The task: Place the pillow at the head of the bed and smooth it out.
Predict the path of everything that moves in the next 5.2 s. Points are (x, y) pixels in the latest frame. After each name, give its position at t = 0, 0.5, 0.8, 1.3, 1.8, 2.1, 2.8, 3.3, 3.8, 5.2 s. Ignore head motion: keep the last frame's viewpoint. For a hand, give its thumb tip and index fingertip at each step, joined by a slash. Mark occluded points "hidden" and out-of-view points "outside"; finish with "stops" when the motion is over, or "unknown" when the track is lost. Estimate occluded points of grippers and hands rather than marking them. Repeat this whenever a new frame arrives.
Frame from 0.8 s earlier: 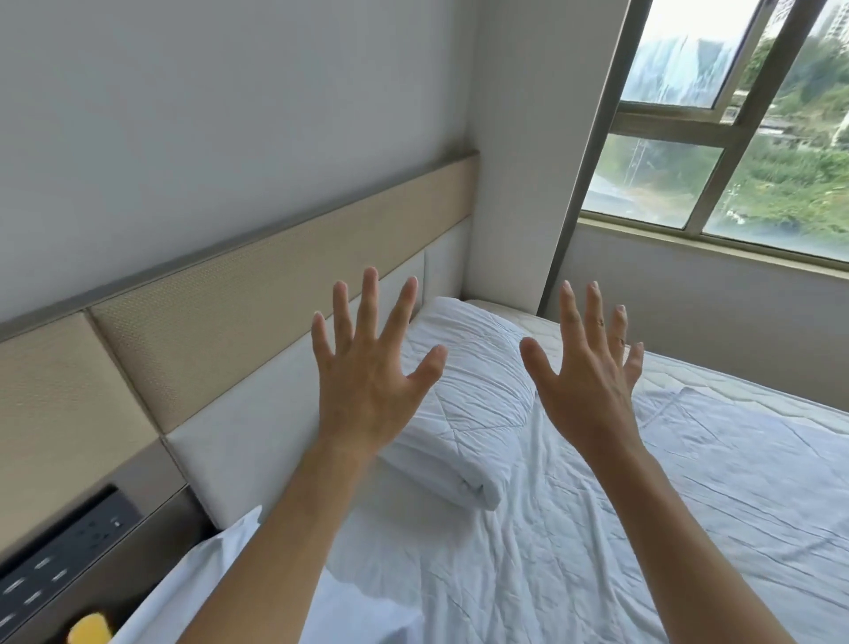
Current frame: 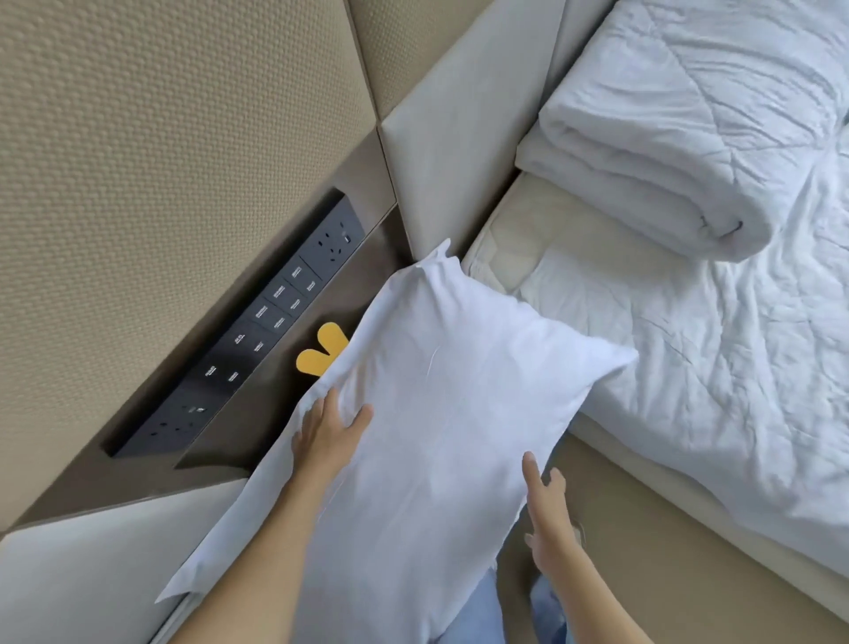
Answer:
white pillow: (418, 458) (423, 462) (439, 479) (599, 473) outside outside (735, 30) (766, 3) (751, 5) (748, 17)
left hand: (369, 402)/(341, 388) (381, 404)/(362, 399) (371, 397)/(361, 425) (462, 327)/(458, 380) (737, 57)/(706, 137) outside outside outside/(634, 26) outside (713, 74)/(704, 51)
right hand: (524, 451)/(553, 466) (497, 464)/(494, 485) (528, 471)/(501, 494) (767, 422)/(713, 453) outside outside (846, 14)/(844, 47) outside/(847, 72) outside (746, 86)/(757, 72)

